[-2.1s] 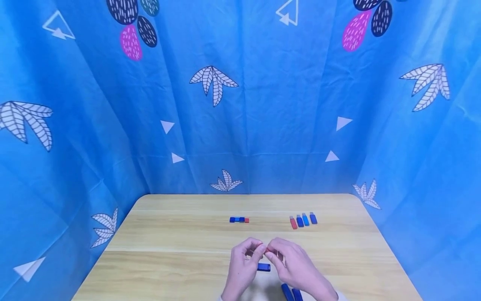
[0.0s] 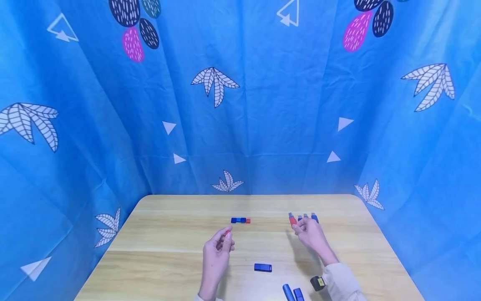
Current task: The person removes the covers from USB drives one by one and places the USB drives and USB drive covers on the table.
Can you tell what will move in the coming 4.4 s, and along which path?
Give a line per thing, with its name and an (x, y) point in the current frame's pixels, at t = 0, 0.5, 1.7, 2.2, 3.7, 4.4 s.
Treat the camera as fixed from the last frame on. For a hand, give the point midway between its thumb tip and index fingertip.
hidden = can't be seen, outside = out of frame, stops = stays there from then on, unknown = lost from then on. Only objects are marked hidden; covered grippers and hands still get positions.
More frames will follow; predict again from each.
red USB drive: (292, 220) (288, 225) (290, 231) (290, 229) (291, 222) (291, 220)
red USB cap: (228, 230) (227, 236) hidden hidden (234, 243) (234, 244)
left hand: (229, 231) (228, 236) (230, 238) (231, 240) (232, 244) (233, 244)
right hand: (293, 229) (288, 235) (286, 235) (284, 238) (286, 236) (287, 232)

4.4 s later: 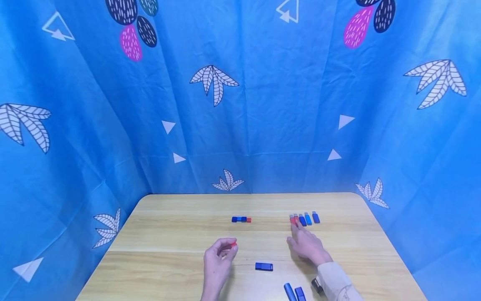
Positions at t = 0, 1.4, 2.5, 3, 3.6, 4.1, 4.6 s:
red USB cap: (234, 244) (239, 250) (241, 251) (242, 251) (241, 251) (242, 250) (245, 245)
left hand: (234, 244) (240, 251) (242, 252) (242, 253) (242, 253) (242, 255) (246, 246)
right hand: (288, 232) (287, 227) (297, 224) (298, 222) (312, 220) stops

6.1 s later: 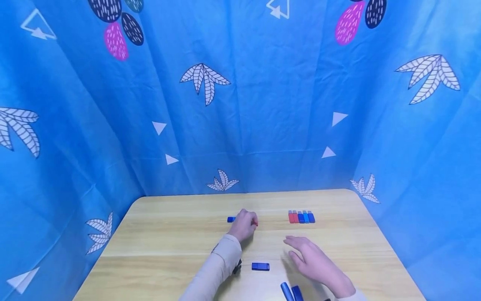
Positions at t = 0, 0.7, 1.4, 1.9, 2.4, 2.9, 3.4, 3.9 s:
dark blue USB drive: (298, 295) (298, 295) (298, 295) (298, 295) (297, 295) (296, 295) (296, 275) (288, 238)
dark blue USB cap: (295, 288) (295, 288) (295, 288) (295, 288) (295, 288) (291, 291) (292, 269) (284, 231)
left hand: (253, 227) (252, 226) (245, 226) (242, 228) (236, 245) (236, 256) (237, 256) (241, 251)
right hand: (283, 248) (289, 259) (294, 261) (294, 288) (286, 300) (290, 298) (292, 285) (285, 248)

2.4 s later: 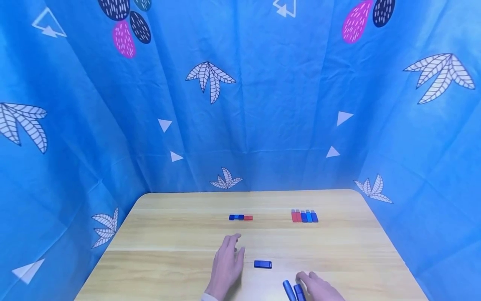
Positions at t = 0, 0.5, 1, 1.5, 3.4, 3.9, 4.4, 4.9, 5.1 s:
dark blue USB drive: (300, 293) (299, 293) (299, 274) (292, 236) (275, 249) (276, 233) (282, 230) (287, 237) (288, 237)
dark blue USB cap: (298, 287) (293, 289) (294, 268) (288, 229) hidden (232, 235) (233, 240) stops
left hand: (239, 242) (239, 254) (240, 254) (244, 248) unknown
right hand: (288, 299) (292, 296) (294, 283) (288, 246) (273, 260) (274, 242) (281, 239) (286, 246) (288, 247)

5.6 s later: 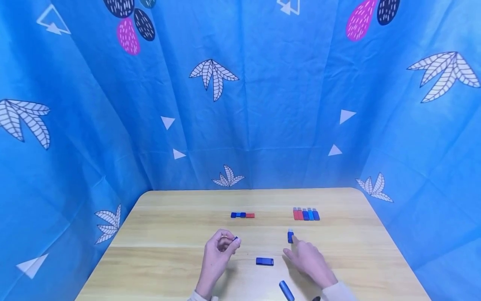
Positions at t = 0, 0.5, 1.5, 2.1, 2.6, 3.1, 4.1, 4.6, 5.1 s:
dark blue USB drive: (290, 236) (289, 228) (289, 216) stops
dark blue USB cap: (236, 238) (238, 238) (240, 238) (241, 239) (239, 240) (247, 238) (258, 233) (263, 231) (262, 220)
left hand: (235, 241) (236, 239) (239, 240) (240, 239) (239, 243) (247, 241) (263, 236) (262, 238) (259, 227)
right hand: (287, 244) (283, 239) (284, 227) (285, 227) (285, 225) (287, 235) (298, 249) (298, 258) (293, 274)

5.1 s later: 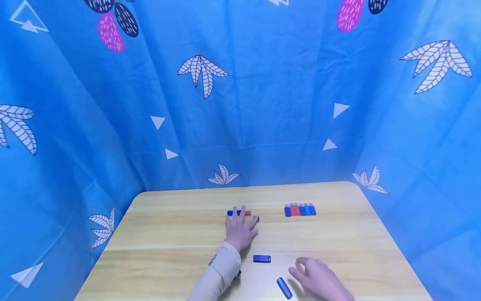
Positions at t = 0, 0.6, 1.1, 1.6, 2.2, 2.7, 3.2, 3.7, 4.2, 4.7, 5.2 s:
light blue USB drive: (285, 289) (285, 289) (283, 286) (286, 280) (285, 234) (274, 235) (267, 244) (266, 243) (263, 241) (286, 248) (280, 230)
light blue USB cap: (280, 280) (280, 280) (279, 280) (282, 275) (282, 227) (270, 226) (264, 239) (263, 238) (260, 236) hidden hidden
left hand: (255, 224) (252, 220) (250, 218) (241, 225) (253, 229) (265, 231) (263, 239) (261, 238) (259, 236) unknown
right hand: (290, 270) (284, 280) (281, 291) (285, 288) (280, 244) (271, 247) (266, 253) (265, 253) (263, 254) (283, 259) (279, 238)

